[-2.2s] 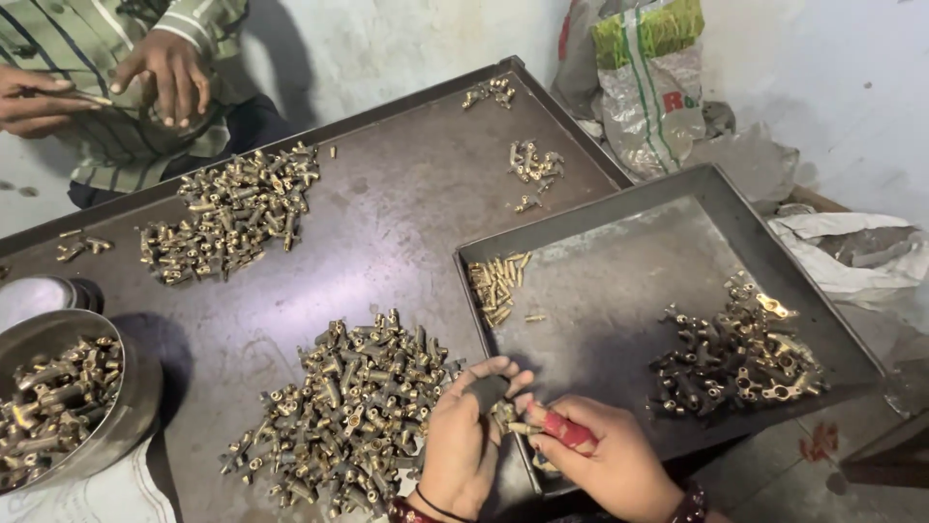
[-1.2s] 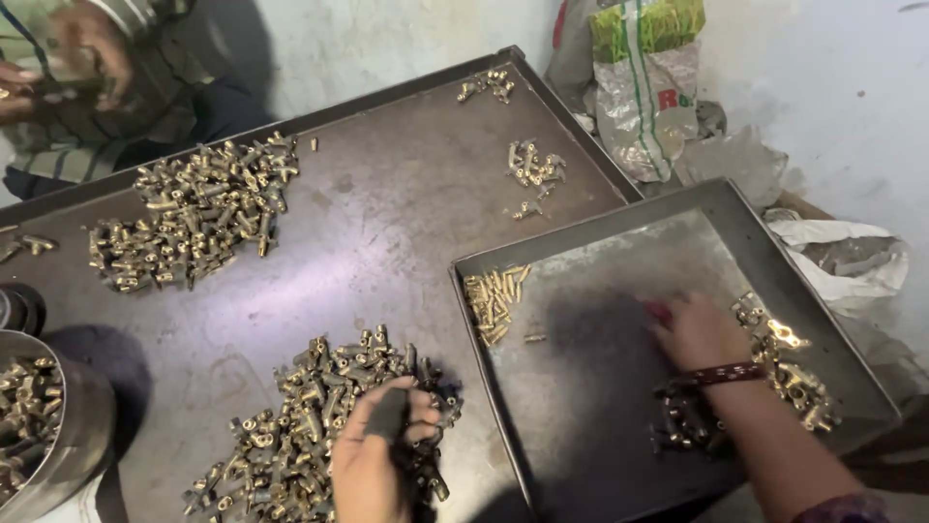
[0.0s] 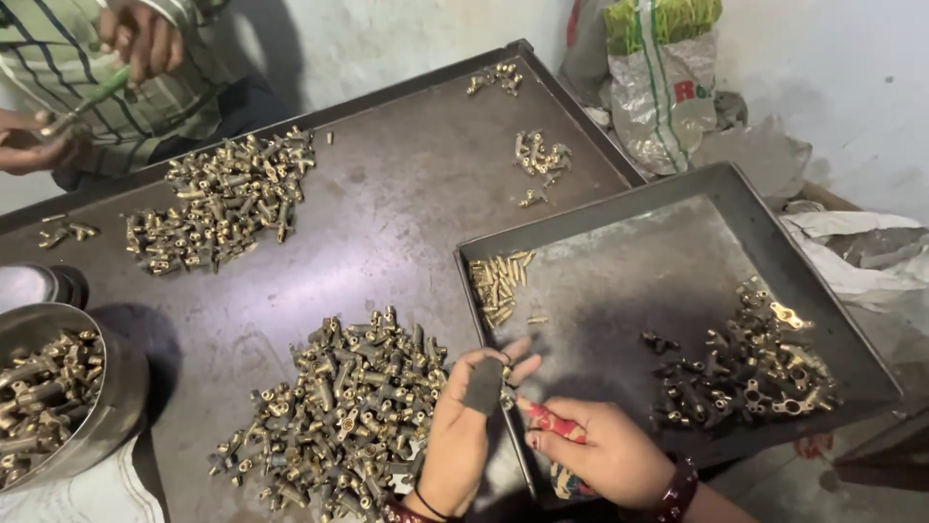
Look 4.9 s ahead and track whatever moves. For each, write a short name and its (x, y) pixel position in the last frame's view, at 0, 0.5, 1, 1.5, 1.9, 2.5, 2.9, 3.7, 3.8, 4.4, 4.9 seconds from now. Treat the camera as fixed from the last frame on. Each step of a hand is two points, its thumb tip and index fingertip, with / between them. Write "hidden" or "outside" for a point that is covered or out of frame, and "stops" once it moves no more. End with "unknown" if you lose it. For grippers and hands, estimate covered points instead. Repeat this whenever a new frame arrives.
red-handled hand tool: (555, 423) (556, 451) (558, 480) (553, 324) (558, 372) (593, 453) (618, 395) (576, 439) (570, 445) (652, 429) (642, 331)
dark brass fitting: (507, 389) (509, 427) (552, 454) (530, 422) (518, 404) (536, 475) (496, 424) (527, 438) (524, 447) hidden hidden
left hand: (492, 369)/(510, 360) (499, 353)/(525, 380) (553, 375)/(582, 381) (522, 393)/(538, 373) (513, 384)/(525, 359) (537, 443)/(539, 451) (495, 400)/(510, 388) (512, 403)/(538, 379) (514, 408)/(538, 380) (374, 409)/(392, 366) (583, 351)/(596, 345)
right hand: (533, 441)/(543, 447) (510, 483)/(501, 473) (525, 455)/(530, 458) (546, 333)/(552, 335) (539, 369)/(548, 355) (564, 456)/(561, 436) (588, 407)/(575, 394) (538, 455)/(549, 418) (539, 459)/(546, 427) (631, 421)/(641, 396) (629, 344)/(628, 325)

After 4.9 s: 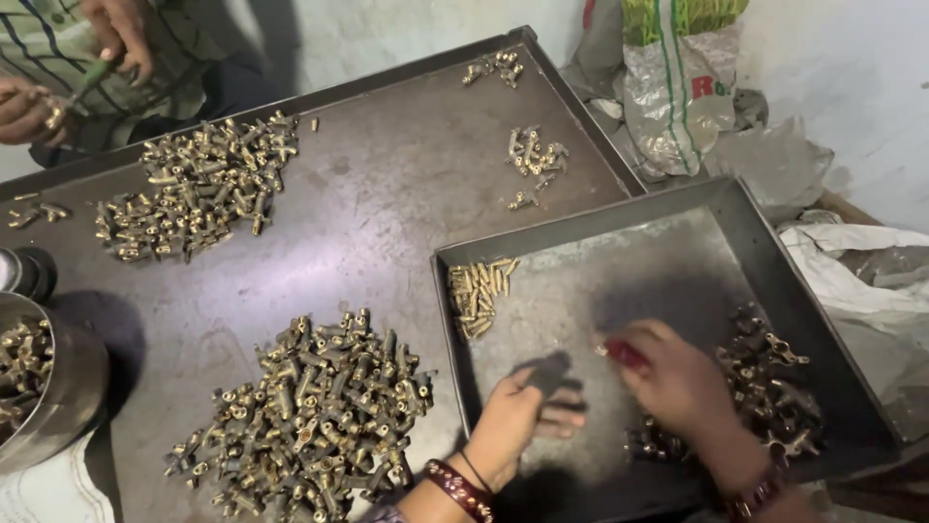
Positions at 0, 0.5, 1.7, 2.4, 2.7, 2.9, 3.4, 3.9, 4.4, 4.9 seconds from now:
red-handled hand tool: (626, 354) (593, 437) (588, 439) (523, 312) (469, 287) (485, 320) (498, 337) (545, 340) (550, 421) (535, 514)
bunch of small brass pins: (478, 293) (478, 293) (478, 293) (478, 293) (472, 307) (476, 322) (477, 357) (494, 381) stops
dark brass fitting: hidden (551, 395) (552, 410) (415, 384) (439, 429) (440, 422) (445, 457) (427, 507) (448, 504) (475, 501)
left hand: (561, 375)/(576, 368) (523, 381)/(532, 369) (548, 396)/(563, 363) (435, 387)/(442, 354) (438, 385)/(450, 381) (437, 380)/(449, 376) (439, 417)/(455, 402) (431, 453)/(447, 445) (496, 469)/(498, 421) (478, 469)/(485, 479)
right hand: (611, 367)/(612, 346) (575, 451)/(571, 427) (559, 445)/(566, 443) (531, 321)/(511, 299) (488, 299)/(458, 280) (498, 321)/(467, 306) (511, 333)/(477, 313) (541, 355)/(543, 340) (529, 424)/(522, 422) (503, 501)/(500, 471)

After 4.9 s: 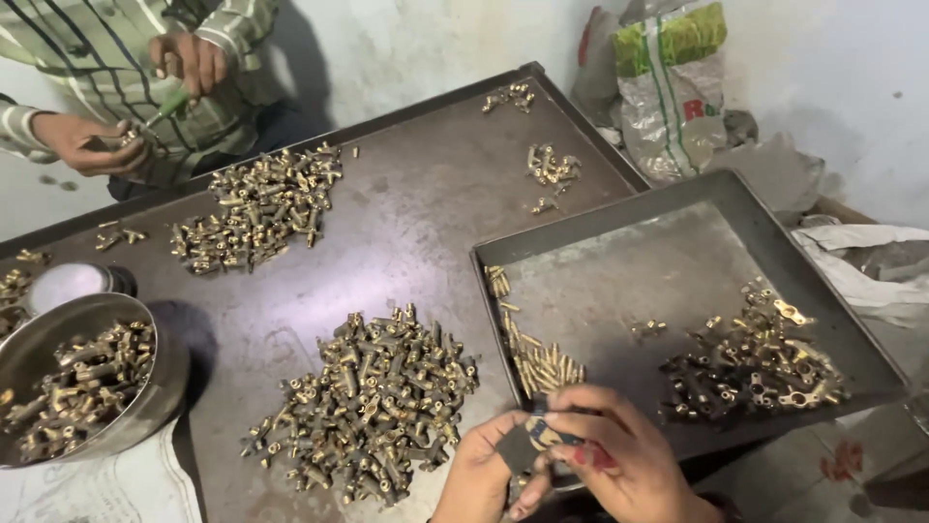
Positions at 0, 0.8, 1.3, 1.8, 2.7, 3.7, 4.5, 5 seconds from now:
red-handled hand tool: (591, 456) (625, 434) (605, 452) (490, 378) (685, 410) (716, 416) (623, 318) (648, 393)
square metal tray: (681, 321) (681, 321) (681, 321) (681, 321) (659, 336) (671, 312) stops
dark brass fitting: (531, 462) (580, 468) (543, 440) hidden hidden hidden hidden hidden
left hand: (532, 433)/(539, 443) (583, 428)/(588, 392) (535, 407)/(542, 383) (391, 356)/(401, 330) (508, 307)/(504, 310) (656, 418)/(662, 428) (591, 392)/(586, 369) (581, 359)/(585, 334)
right hand: (561, 450)/(557, 420) (598, 453)/(599, 433) (574, 461)/(581, 448) (483, 399)/(490, 381) (667, 412)/(671, 389) (683, 422)/(681, 398) (630, 327)/(631, 317) (647, 407)/(629, 392)

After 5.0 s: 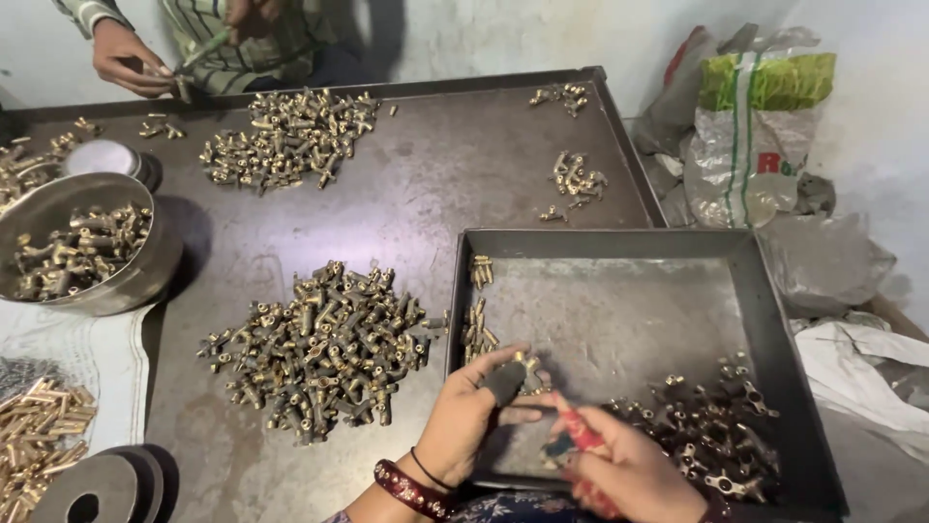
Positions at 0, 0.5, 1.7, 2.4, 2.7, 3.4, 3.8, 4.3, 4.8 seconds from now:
red-handled hand tool: (581, 433) (575, 437) (584, 381) (587, 364) (596, 387) (568, 498) (699, 380) (600, 380) (547, 433)
dark brass fitting: (531, 372) (539, 420) (462, 421) (514, 378) (513, 389) hidden hidden hidden hidden
dark brass fitting: hidden hidden hidden hidden hidden hidden hidden (568, 390) (521, 378)
left hand: (518, 376)/(536, 354) (532, 392)/(560, 379) (463, 421)/(471, 398) (490, 375)/(507, 363) (488, 386)/(512, 368) (323, 360)/(307, 336) (528, 409)/(536, 381) (522, 383)/(544, 372) (504, 358)/(517, 352)
right hand: (573, 445)/(564, 426) (550, 443)/(547, 431) (570, 400)/(563, 398) (550, 380)/(552, 370) (550, 391)/(553, 377) (566, 499)/(546, 475) (673, 388)/(685, 375) (593, 388)/(593, 371) (521, 441)/(518, 441)

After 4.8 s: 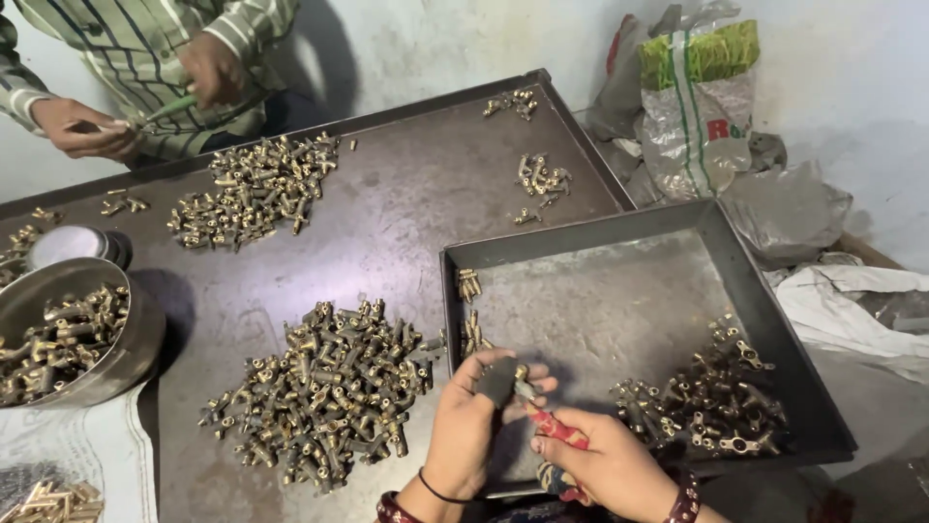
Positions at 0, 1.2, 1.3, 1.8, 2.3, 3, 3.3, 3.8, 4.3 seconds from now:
red-handled hand tool: (560, 431) (535, 447) (533, 448) (529, 347) (517, 345) (575, 417) (593, 383) (566, 416) (547, 443)
dark brass fitting: (524, 384) (510, 424) (509, 428) (469, 430) (492, 428) (527, 425) (483, 424) (483, 439) (493, 431)
small brass pin: hidden hidden hidden hidden hidden hidden (500, 406) (522, 428) (507, 440)
left hand: (503, 367)/(515, 358) (540, 415)/(566, 413) (530, 396)/(547, 384) (477, 423)/(482, 412) (462, 386)/(471, 367) (514, 426)/(514, 432) (480, 410)/(488, 404) (487, 404)/(497, 385) (481, 403)/(481, 375)
right hand: (536, 445)/(534, 445) (501, 487)/(512, 492) (505, 463)/(521, 473) (521, 355)/(532, 358) (503, 363)/(507, 360) (545, 433)/(542, 411) (571, 391)/(559, 386) (537, 439)/(528, 428) (522, 456)/(531, 437)

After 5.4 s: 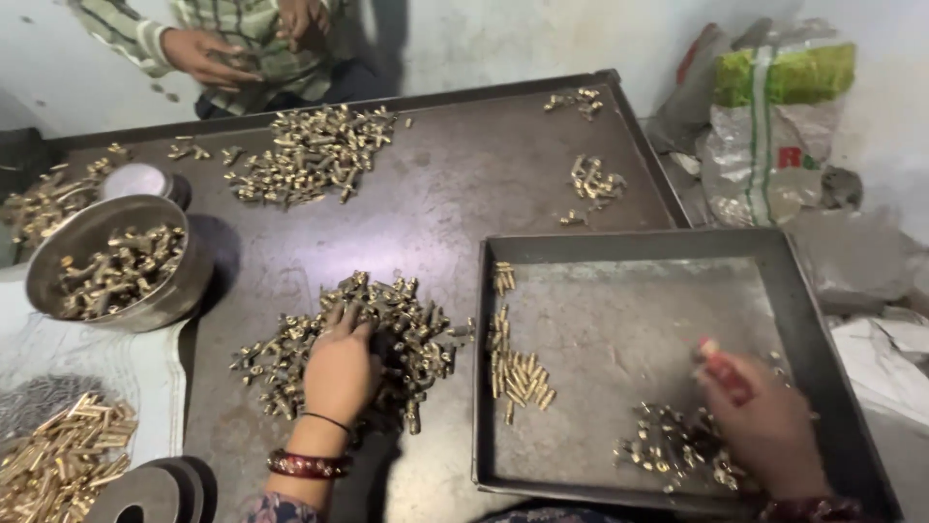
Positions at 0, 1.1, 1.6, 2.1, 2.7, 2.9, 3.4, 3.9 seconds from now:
red-handled hand tool: (726, 376) (581, 408) hidden hidden (685, 409) (661, 423) (680, 437) (616, 453)
dark brass fitting: hidden (526, 364) (532, 392) (501, 394) (478, 395) (507, 393) (525, 420) (546, 452)
left hand: (374, 356)/(375, 327) (516, 381)/(526, 378) (557, 351)/(593, 343) (546, 393)/(569, 386) (481, 414)/(498, 389) (511, 386)/(532, 368) (524, 418)/(520, 418) (566, 438)/(568, 448)
right hand: (692, 380)/(706, 353) (563, 419)/(566, 411) (516, 439)/(521, 428) (519, 424)/(505, 424) (655, 414)/(643, 401) (640, 443)/(634, 429) (647, 441)/(643, 431) (584, 445)/(582, 418)

